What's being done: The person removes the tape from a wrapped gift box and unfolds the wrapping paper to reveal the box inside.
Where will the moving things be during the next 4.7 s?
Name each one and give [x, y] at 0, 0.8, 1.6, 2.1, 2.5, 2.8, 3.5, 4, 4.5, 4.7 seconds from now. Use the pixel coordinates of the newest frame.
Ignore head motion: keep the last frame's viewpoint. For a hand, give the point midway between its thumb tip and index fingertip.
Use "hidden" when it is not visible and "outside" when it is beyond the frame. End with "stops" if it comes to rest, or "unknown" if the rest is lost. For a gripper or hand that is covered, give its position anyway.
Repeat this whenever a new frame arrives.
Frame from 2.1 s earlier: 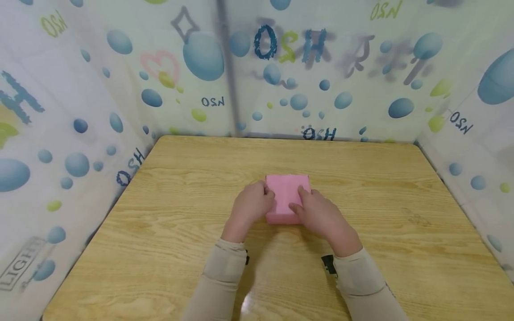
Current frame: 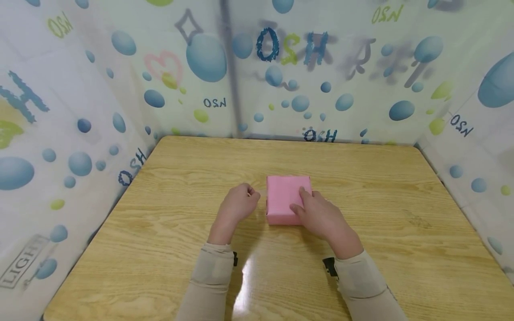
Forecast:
left hand: [251, 196] [244, 197] [240, 191] [242, 194] [244, 197] [246, 200] [251, 206] [252, 200] [253, 195] [254, 195]

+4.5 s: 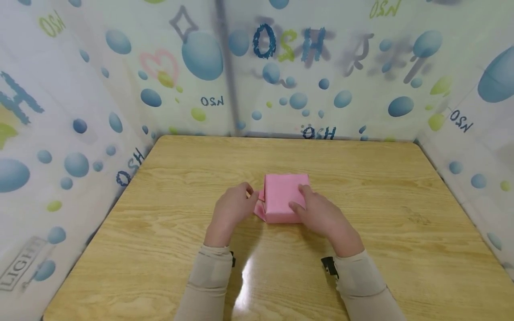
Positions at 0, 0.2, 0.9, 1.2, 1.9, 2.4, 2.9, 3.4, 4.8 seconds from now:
pink wrapping paper: [284, 200] [284, 200] [286, 197] [289, 191] [289, 208] [291, 230] [292, 243] [292, 242] [295, 236]
pink gift box: [287, 197] [287, 197] [288, 193] [290, 187] stops
left hand: [252, 194] [253, 194] [271, 188] [274, 182] [272, 182] [262, 222] [260, 243] [257, 247] [274, 185]
right hand: [292, 194] [292, 194] [296, 189] [298, 185] [299, 185] [312, 227] [317, 253] [320, 252] [301, 180]

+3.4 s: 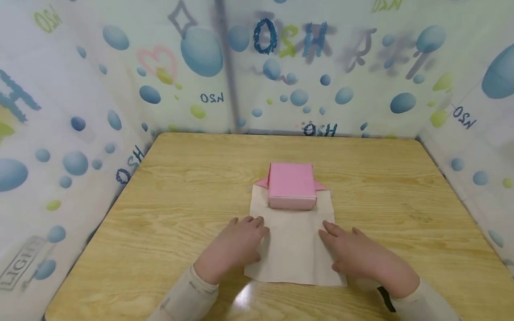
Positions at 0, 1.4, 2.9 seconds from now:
pink wrapping paper: [293, 240] [296, 234] [295, 226]
left hand: [258, 245] [276, 183] [266, 150]
right hand: [321, 250] [302, 178] [300, 140]

